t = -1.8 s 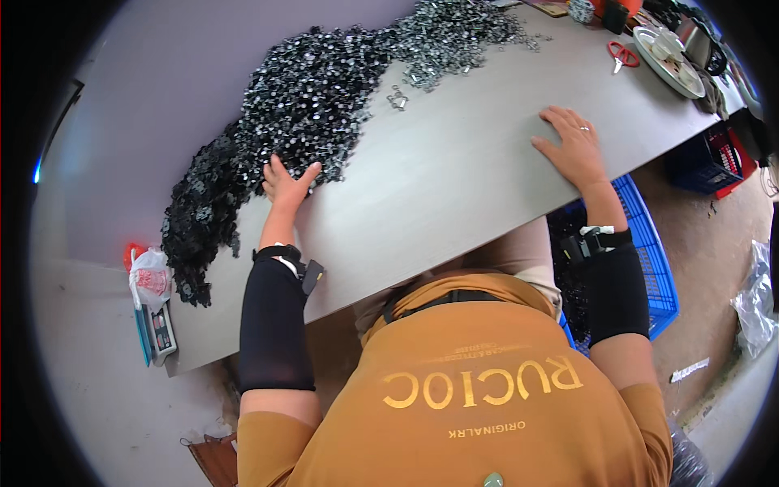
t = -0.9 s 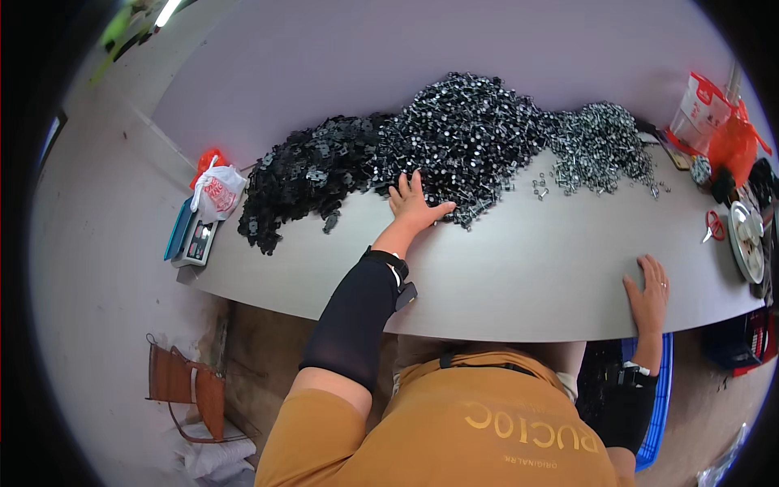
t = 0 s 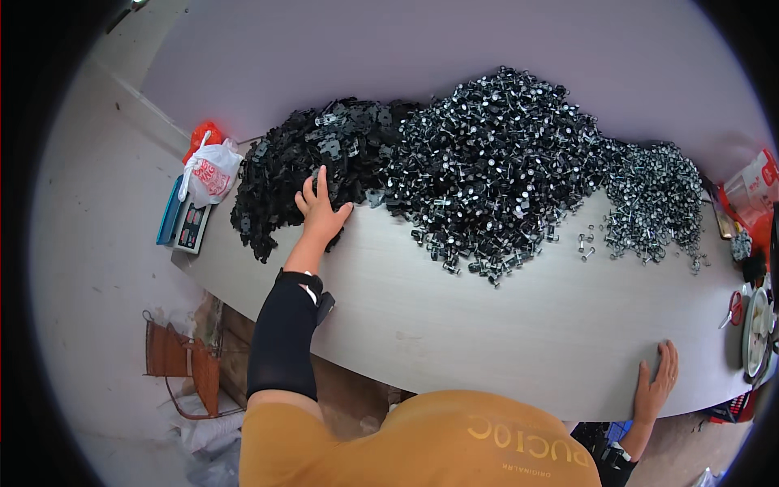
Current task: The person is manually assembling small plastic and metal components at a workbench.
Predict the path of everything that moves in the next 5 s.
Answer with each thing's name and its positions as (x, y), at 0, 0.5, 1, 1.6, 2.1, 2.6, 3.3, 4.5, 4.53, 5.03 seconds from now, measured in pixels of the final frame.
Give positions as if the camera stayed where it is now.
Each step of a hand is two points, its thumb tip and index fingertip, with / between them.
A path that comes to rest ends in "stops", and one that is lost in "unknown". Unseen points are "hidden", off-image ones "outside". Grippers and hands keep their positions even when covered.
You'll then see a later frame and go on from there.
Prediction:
bunch of black plastic plates: (335, 180) (359, 220) (403, 251) (414, 246) (414, 232) stops
black plastic toy car chassis: hidden hidden hidden hidden hidden hidden hidden (521, 240) (522, 240) (551, 280)
left hand: (349, 208)/(324, 167) (378, 251)/(367, 211) (364, 272)/(355, 226) (413, 266)/(402, 217) (393, 240)/(382, 197) (518, 266)/(516, 261) (454, 223)/(452, 210) (505, 247)/(521, 224) (507, 247)/(523, 225) (548, 262)/(555, 252)
right hand: (647, 364)/(664, 345) (649, 365)/(665, 345) (651, 370)/(665, 345) (486, 314)/(471, 266) (465, 286)/(452, 254) (575, 269)/(577, 260) (585, 259)/(589, 255) (536, 289)/(535, 266) (537, 289)/(537, 267) (575, 290)/(581, 283)

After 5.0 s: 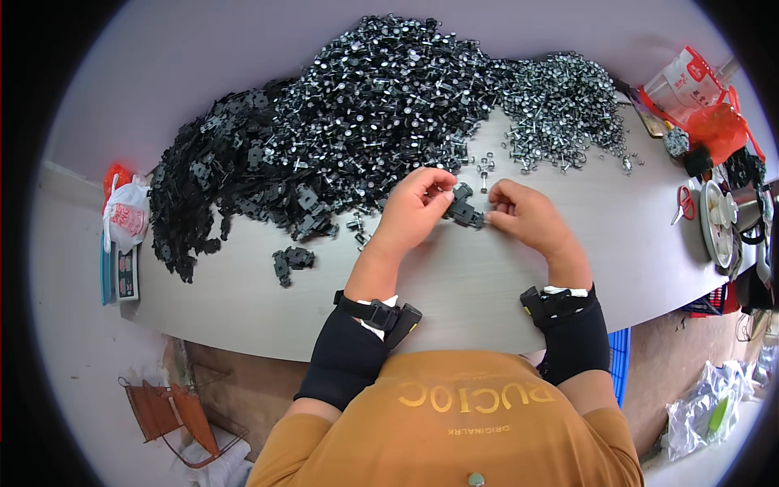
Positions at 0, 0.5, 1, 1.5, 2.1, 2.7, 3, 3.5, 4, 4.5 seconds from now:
black plastic toy car chassis: (460, 212) (473, 205) (438, 207) (443, 224) (449, 211) (453, 213) (452, 215) (455, 225) (457, 233) (472, 242)
small metal axle with wheels: hidden hidden (468, 183) (478, 187) (488, 192) (472, 211) (469, 214) (472, 226) hidden hidden
left hand: (451, 194)/(456, 182) (457, 207)/(466, 196) (432, 203)/(440, 193) (451, 224)/(455, 213) (448, 218)/(447, 209) (459, 219)/(457, 214) (458, 220)/(455, 216) (463, 225)/(460, 226) (468, 237)/(469, 232) (480, 257)/(486, 256)
right hand: (492, 216)/(497, 207) (492, 198)/(490, 187) (476, 195)/(472, 184) (470, 200)/(471, 191) (488, 210)/(488, 191) (477, 231)/(472, 205) (473, 227)/(468, 201) (474, 234)/(469, 213) (475, 164)/(477, 159) (435, 196)/(440, 182)

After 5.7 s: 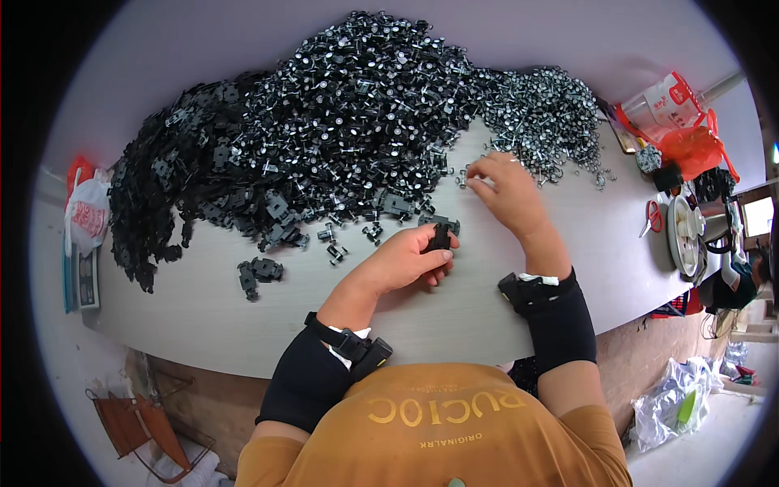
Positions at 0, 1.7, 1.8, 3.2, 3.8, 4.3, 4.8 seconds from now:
black plastic toy car chassis: (439, 240) (439, 232) (439, 233) (525, 224) stops
black plastic toy car chassis: hidden hidden hidden (250, 237) (277, 242) (407, 231) (432, 254)
left hand: (447, 255)/(455, 247) (448, 247)/(449, 255) (448, 247)/(449, 254) (241, 240)/(243, 232) (266, 243)/(267, 234) (399, 230)/(406, 215) (423, 230)/(437, 213)
right hand: (474, 181)/(474, 171) (442, 239)/(452, 218) (442, 239)/(452, 220) (454, 227)/(456, 213) (476, 193)/(477, 187) (476, 202)/(480, 199) (479, 197)/(482, 190)

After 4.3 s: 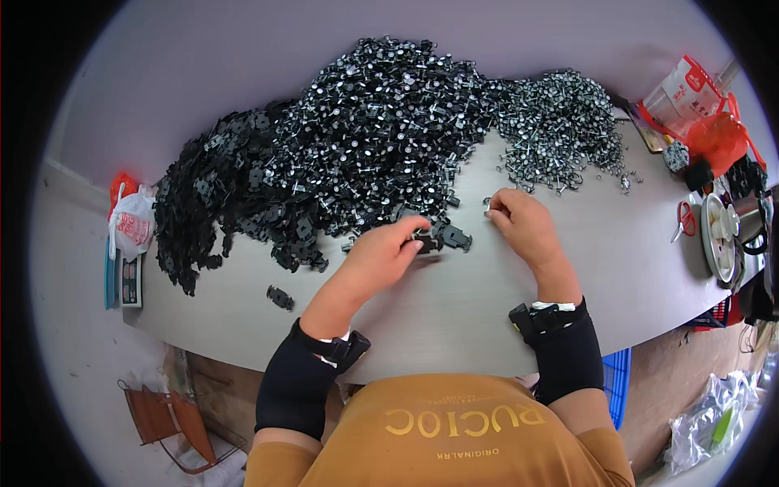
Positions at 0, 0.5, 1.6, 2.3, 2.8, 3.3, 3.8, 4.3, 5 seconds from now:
black plastic toy car chassis: (424, 242) (449, 264) (452, 262) (446, 243) (459, 266) (440, 239) (436, 230) stops
small metal axle with wheels: (488, 207) (488, 206) (475, 223) (457, 241) (471, 267) (445, 254) hidden hidden hidden
black gearbox with wheeled axle: hidden hidden hidden hidden hidden (474, 245) (446, 276) (457, 271) (471, 264)
left hand: (416, 242)/(423, 227) (441, 241)/(453, 225) (444, 269)/(450, 249) (443, 241)/(447, 246) (457, 261)/(455, 265) (442, 235)/(449, 237) (444, 238)/(450, 235) stops
right hand: (493, 213)/(498, 210) (497, 208)/(499, 201) (477, 242)/(474, 218) (465, 254)/(459, 229) (471, 236)/(472, 230) (483, 244)/(491, 250) (465, 285)/(470, 270) (448, 277)/(458, 265) (485, 265)/(481, 252)

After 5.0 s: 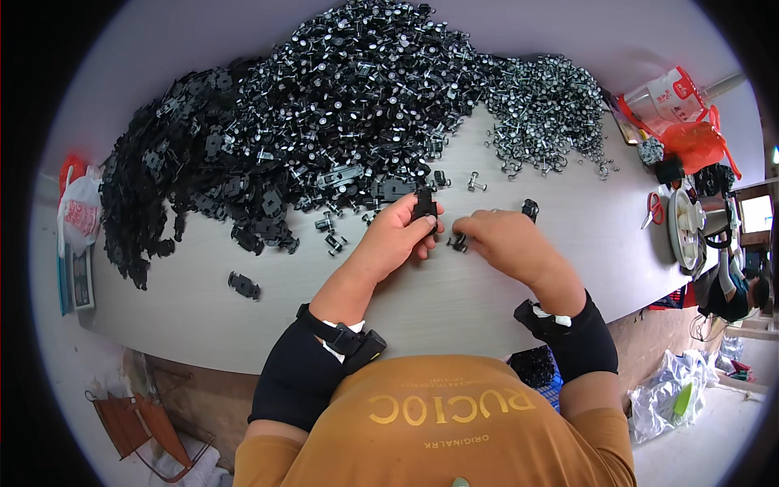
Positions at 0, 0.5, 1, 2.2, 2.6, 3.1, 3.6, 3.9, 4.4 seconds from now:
black plastic toy car chassis: (425, 208) (435, 207) (434, 207) (549, 205) stops
black plastic toy car chassis: (243, 286) (243, 286) (243, 286) (243, 286) (246, 282) (366, 203) (410, 187) (414, 182) (419, 188)
black gearbox with wheeled axle: (458, 242) (436, 199) (435, 200) hidden hidden hidden hidden hidden hidden
black gearbox with wheeled axle: hidden (443, 179) (443, 179) (443, 179) (443, 179) (438, 193) (452, 204) (462, 181) (463, 179)
left hand: (432, 217)/(440, 213) (442, 222)/(449, 223) (438, 220)/(443, 227) (308, 251)/(309, 229) (252, 292)/(244, 277) (386, 222)/(383, 183) (410, 170)/(433, 162) (416, 175)/(425, 174) (433, 190)/(430, 178)
right hand: (471, 243)/(467, 230) (441, 219)/(457, 217) (439, 219)/(455, 221) (548, 208)/(553, 203) (462, 191)/(458, 172) (451, 204)/(440, 185) (448, 217)/(456, 201) (464, 194)/(472, 181) (457, 195)/(467, 189)

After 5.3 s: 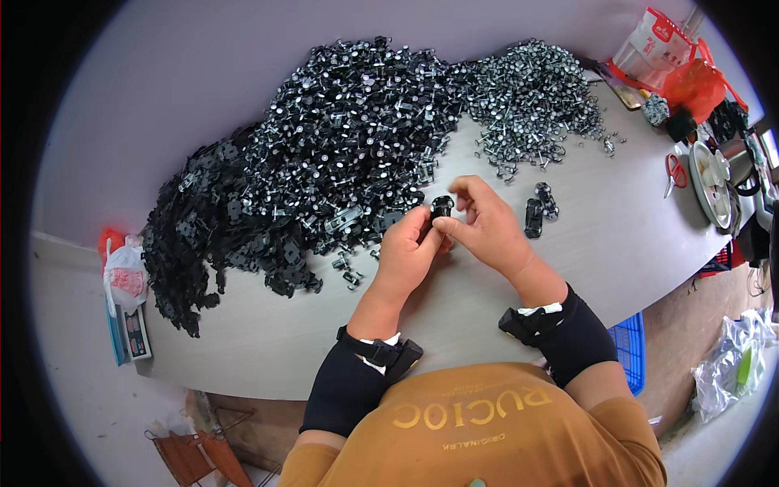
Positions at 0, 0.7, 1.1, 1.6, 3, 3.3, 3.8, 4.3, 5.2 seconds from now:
black plastic toy car chassis: (437, 214) (408, 207) (396, 219) (389, 205) (395, 207) (400, 206) (422, 219) (435, 243) (526, 226)
black gearbox with wheeled axle: (443, 205) (417, 200) (402, 209) hidden hidden hidden hidden hidden hidden
small metal axle with wheels: hidden hidden hidden hidden (458, 197) (458, 197) (441, 212) (452, 237) hidden
left hand: (441, 223)/(439, 227) (413, 213)/(409, 201) (407, 214)/(393, 213) (394, 207)/(393, 198) (404, 207)/(408, 204) (410, 208)/(413, 207) (423, 217)/(428, 223) (431, 233)/(437, 244) (321, 183)/(344, 180)
right hand: (442, 217)/(457, 210) (476, 207)/(479, 198) (478, 202)/(476, 190) (470, 209)/(468, 197) (472, 206)/(462, 190) (470, 203)/(454, 186) (454, 221)/(433, 199) (458, 250)/(442, 223) (535, 198)/(528, 197)

